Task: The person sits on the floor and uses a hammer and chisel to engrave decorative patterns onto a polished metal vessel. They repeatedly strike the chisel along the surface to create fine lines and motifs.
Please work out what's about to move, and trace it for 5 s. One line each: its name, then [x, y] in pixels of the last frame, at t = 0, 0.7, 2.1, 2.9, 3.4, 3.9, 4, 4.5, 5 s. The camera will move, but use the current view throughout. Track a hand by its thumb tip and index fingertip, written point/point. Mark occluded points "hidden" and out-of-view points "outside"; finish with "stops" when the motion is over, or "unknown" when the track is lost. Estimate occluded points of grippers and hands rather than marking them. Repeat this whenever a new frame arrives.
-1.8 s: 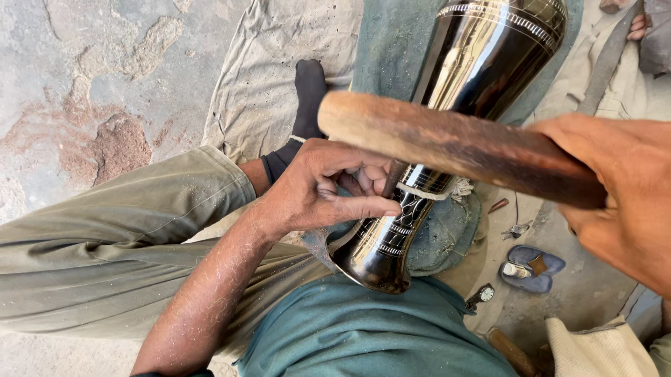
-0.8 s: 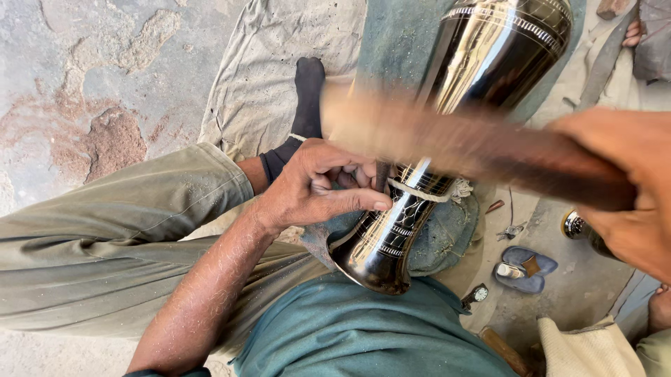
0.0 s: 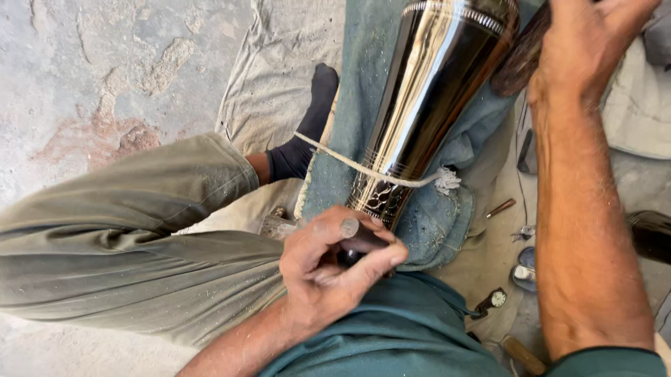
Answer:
wooden mallet stick: [529, 47] hidden [455, 181] [462, 165] [476, 155] [509, 173] [428, 183] [473, 156] [451, 185]
metal chisel: [365, 240] [313, 164] [373, 202] [372, 204] [371, 204] [375, 204] [374, 205] [377, 207] [384, 210]
polished engraved metal vase: [425, 110] [418, 131] [408, 141] stops
left hand: [389, 252]/[357, 216] [339, 190]/[323, 170] [363, 228]/[376, 189] [364, 229]/[377, 192] [362, 227]/[375, 191] [365, 230]/[382, 192] [365, 230]/[382, 192] [366, 233]/[382, 193] [371, 238]/[387, 194]
right hand: [566, 28]/[595, 13] [484, 58]/[505, 32] [464, 239]/[467, 210] [471, 241]/[476, 214] [468, 237]/[474, 210] [463, 226]/[472, 210] [464, 235]/[467, 216] [471, 237]/[481, 206] [475, 234]/[488, 208]

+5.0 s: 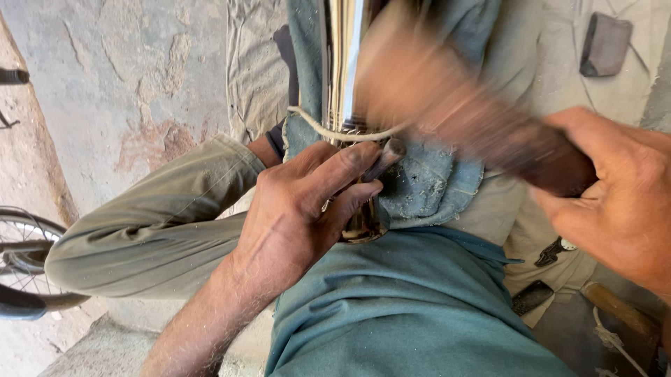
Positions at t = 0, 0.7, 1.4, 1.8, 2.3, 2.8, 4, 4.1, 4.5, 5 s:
wooden mallet stick: [477, 117] [479, 76] [519, 58] [590, 39] [484, 100] [620, 10] [546, 26] [543, 68] [560, 28] [592, 7]
metal chisel: [382, 163] [379, 163] [389, 162] [396, 161] [401, 162] [409, 157] [422, 144] [420, 147] [422, 139] [421, 137]
left hand: [374, 195]/[379, 146] [378, 193]/[377, 148] [386, 196]/[382, 150] [393, 196]/[395, 145] [399, 197]/[400, 147] [405, 198]/[408, 141] [419, 191]/[424, 129] [419, 190]/[424, 124] [418, 184]/[421, 126] [418, 181]/[424, 130]
right hand: [515, 170]/[528, 136] [516, 166]/[528, 136] [513, 156]/[523, 136] [545, 154]/[548, 125] [560, 153]/[553, 108] [555, 139]/[562, 82] [629, 122]/[629, 73] [618, 120]/[627, 64] [625, 115]/[644, 39] [669, 96]/outside

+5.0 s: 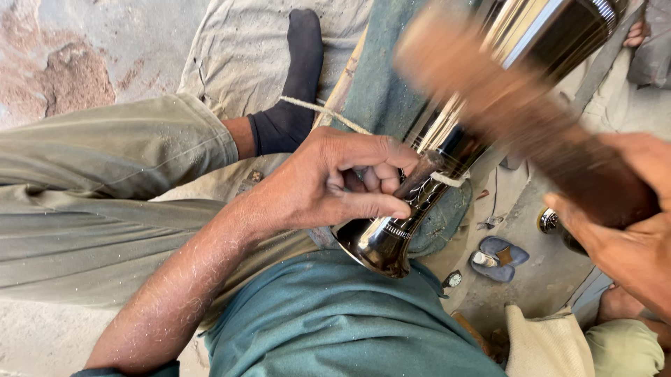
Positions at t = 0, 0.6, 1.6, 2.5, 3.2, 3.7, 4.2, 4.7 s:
wooden mallet stick: [524, 120] [504, 140] [536, 233] [443, 165] [455, 134] [519, 152] [437, 145] [557, 158]
metal chisel: [417, 176] [416, 172] [422, 185] [390, 164] [391, 162] [401, 166] [404, 174] [403, 173]
polished engraved metal vase: [480, 107] [480, 107] [441, 91] [481, 104] stops
left hand: [404, 214]/[421, 170] [405, 210]/[421, 166] [419, 206]/[435, 174] [371, 188]/[395, 151] [372, 187]/[394, 150] [378, 191]/[406, 153] [384, 199]/[409, 160] [391, 200]/[412, 158]
right hand: [548, 197]/[561, 174] [541, 202]/[546, 171] [425, 196]/[459, 195] [471, 219]/[472, 187] [459, 214]/[479, 185] [475, 210]/[494, 186] [471, 210]/[481, 184] [479, 208]/[503, 186]

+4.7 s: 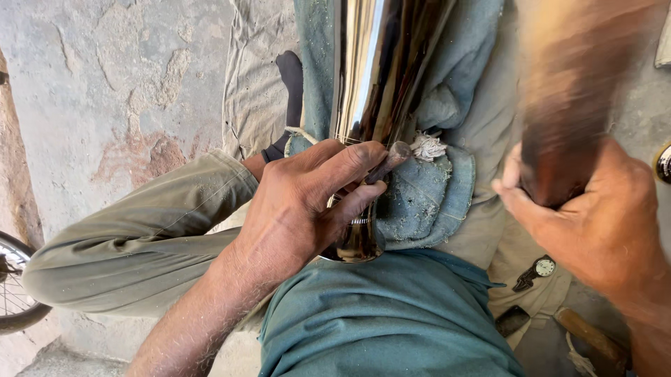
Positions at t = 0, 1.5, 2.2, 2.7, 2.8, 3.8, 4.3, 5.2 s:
wooden mallet stick: [571, 94] [491, 119] [520, 60] [543, 95] [572, 36] [521, 80] outside [493, 67]
metal chisel: [385, 165] [410, 164] [412, 155] [418, 155] [415, 155] [413, 150] [409, 147] [348, 132]
left hand: [383, 193]/[386, 149] [406, 192]/[408, 148] [409, 193]/[411, 138] [411, 192]/[414, 142] [412, 193]/[415, 143] [412, 192]/[415, 137] [412, 190]/[415, 135] [369, 160]/[353, 129]
right hand: [496, 178]/[515, 146] [571, 163]/[554, 122] [589, 143]/[593, 89] [624, 155]/[625, 115] [629, 130]/[642, 68] [619, 138]/[615, 95] [606, 116]/[630, 54] [583, 146]/[587, 105]

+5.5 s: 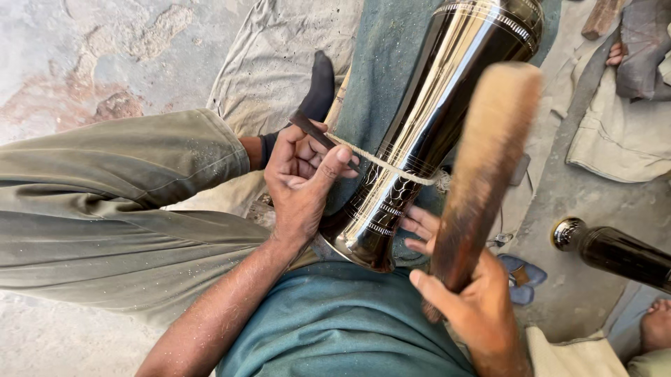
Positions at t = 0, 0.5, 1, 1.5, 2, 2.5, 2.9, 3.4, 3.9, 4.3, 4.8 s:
wooden mallet stick: [480, 183] [425, 168] [503, 265] [518, 236] [525, 193] [473, 172] [537, 179] [459, 142] [430, 154] [425, 162] [547, 137]
metal chisel: [320, 138] [339, 173] [350, 164] [388, 186] [384, 187] [388, 186] [383, 185] [385, 184] stops
polished engraved metal vase: [435, 115] [420, 114] [421, 114] [412, 118] stops
left hand: [344, 151]/[327, 124] [362, 201]/[348, 173] [359, 194]/[354, 164] [374, 214]/[388, 181] [366, 210]/[386, 178] [372, 212]/[396, 172] [370, 211]/[388, 170] [371, 209]/[384, 177] [378, 215]/[391, 172] stops
right hand: [424, 277]/[428, 235] [389, 254]/[393, 221] [389, 229]/[415, 223] [444, 251]/[476, 235] [482, 252]/[484, 224] [475, 225]/[476, 196] [477, 232]/[480, 204] [474, 222]/[478, 197] [470, 208]/[479, 176] [491, 226]/[496, 188] [499, 201]/[515, 164]

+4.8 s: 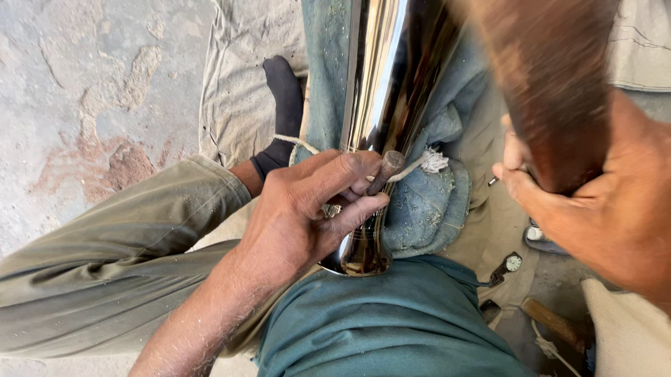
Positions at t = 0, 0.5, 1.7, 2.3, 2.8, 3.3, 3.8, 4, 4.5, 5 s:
wooden mallet stick: [550, 79] [442, 148] [444, 96] [528, 109] [459, 101] [446, 99] [478, 102] [417, 95] [493, 221] [514, 213]
metal chisel: [383, 176] [379, 185] [367, 170] [199, 156] [312, 167] [309, 166] [308, 167] [313, 173] [390, 207] [409, 200]
polished engraved metal vase: [390, 105] [390, 105] [390, 105] [349, 103] [349, 100] [378, 107] stops
left hand: [382, 208]/[379, 162] [384, 209]/[380, 160] [369, 203]/[365, 165] [224, 168]/[200, 142] [328, 193]/[319, 171] [327, 185]/[315, 156] [321, 180]/[310, 159] [340, 180]/[337, 160] [372, 199]/[399, 196] [397, 189]/[415, 182]
right hand: [509, 163]/[518, 118] [519, 182]/[511, 146] [511, 183]/[526, 162] [365, 180]/[384, 184] [351, 189]/[371, 181] [445, 184]/[473, 161] [463, 169]/[491, 140] [473, 181]/[493, 152] [433, 264]/[445, 261] [447, 256]/[457, 254]

